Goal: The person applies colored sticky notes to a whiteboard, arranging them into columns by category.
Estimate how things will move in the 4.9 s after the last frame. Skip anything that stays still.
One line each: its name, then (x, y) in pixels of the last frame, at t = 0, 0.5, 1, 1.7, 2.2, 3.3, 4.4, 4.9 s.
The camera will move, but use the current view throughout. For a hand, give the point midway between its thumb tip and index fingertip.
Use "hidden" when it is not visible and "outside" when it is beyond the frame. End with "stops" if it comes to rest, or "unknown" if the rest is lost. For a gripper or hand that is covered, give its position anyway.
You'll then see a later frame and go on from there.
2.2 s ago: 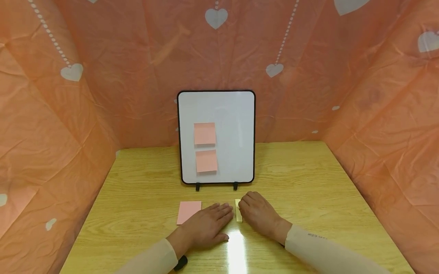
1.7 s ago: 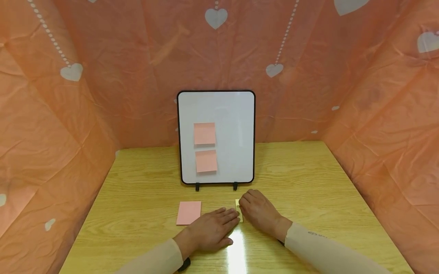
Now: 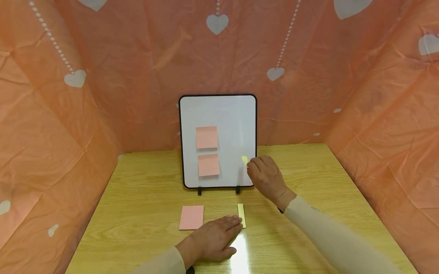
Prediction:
narrow yellow sticky note: (246, 161) (243, 137) (239, 132) (237, 132) (237, 132) (237, 133) stops
right hand: (247, 166) (245, 142) (243, 137) (241, 137) (240, 138) (239, 140) (235, 147) (234, 147)

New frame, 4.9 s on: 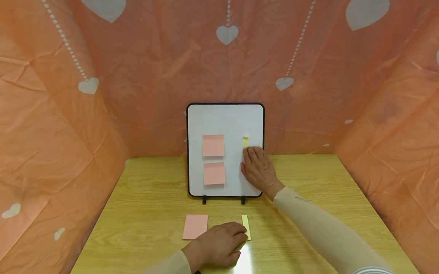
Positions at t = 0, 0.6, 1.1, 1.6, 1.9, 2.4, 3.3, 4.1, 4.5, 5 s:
left hand: (242, 245) (230, 170) unknown
right hand: (241, 155) (241, 156) (241, 157) (241, 158) (242, 158) (242, 159) (242, 161) (242, 163) (244, 166) (248, 179)

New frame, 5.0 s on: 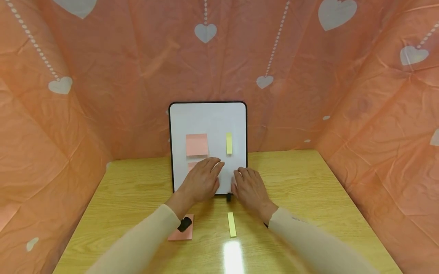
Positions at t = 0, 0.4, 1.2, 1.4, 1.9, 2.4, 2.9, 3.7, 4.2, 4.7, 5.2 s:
left hand: (218, 170) (217, 190) (224, 221) (224, 224) (228, 233) (228, 233) unknown
right hand: (231, 177) (235, 194) (234, 224) (231, 231) (230, 234) (231, 231) (230, 234) (230, 227) (229, 225) stops

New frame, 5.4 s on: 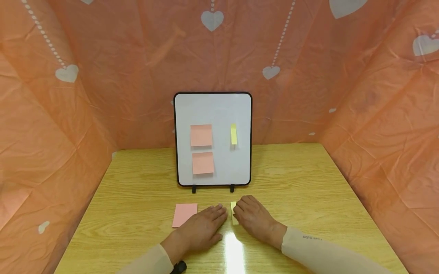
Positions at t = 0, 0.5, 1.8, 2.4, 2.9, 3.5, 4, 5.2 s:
left hand: (223, 224) (225, 213) stops
right hand: (234, 215) (232, 224) (234, 227) (235, 219) (234, 226) (235, 219) (235, 217) (235, 214)

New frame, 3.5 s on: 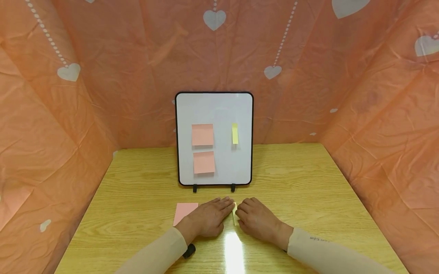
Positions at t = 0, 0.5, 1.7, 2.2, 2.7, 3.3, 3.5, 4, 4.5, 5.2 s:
narrow yellow sticky note: (235, 212) (235, 211) (236, 212) (235, 212) (235, 211) (235, 209) (234, 209) (235, 209) (237, 185) (237, 158)
right hand: (236, 219) (236, 217) (236, 214) (236, 212) (236, 212) (235, 212) (235, 213) (237, 209) (239, 189) (239, 164)

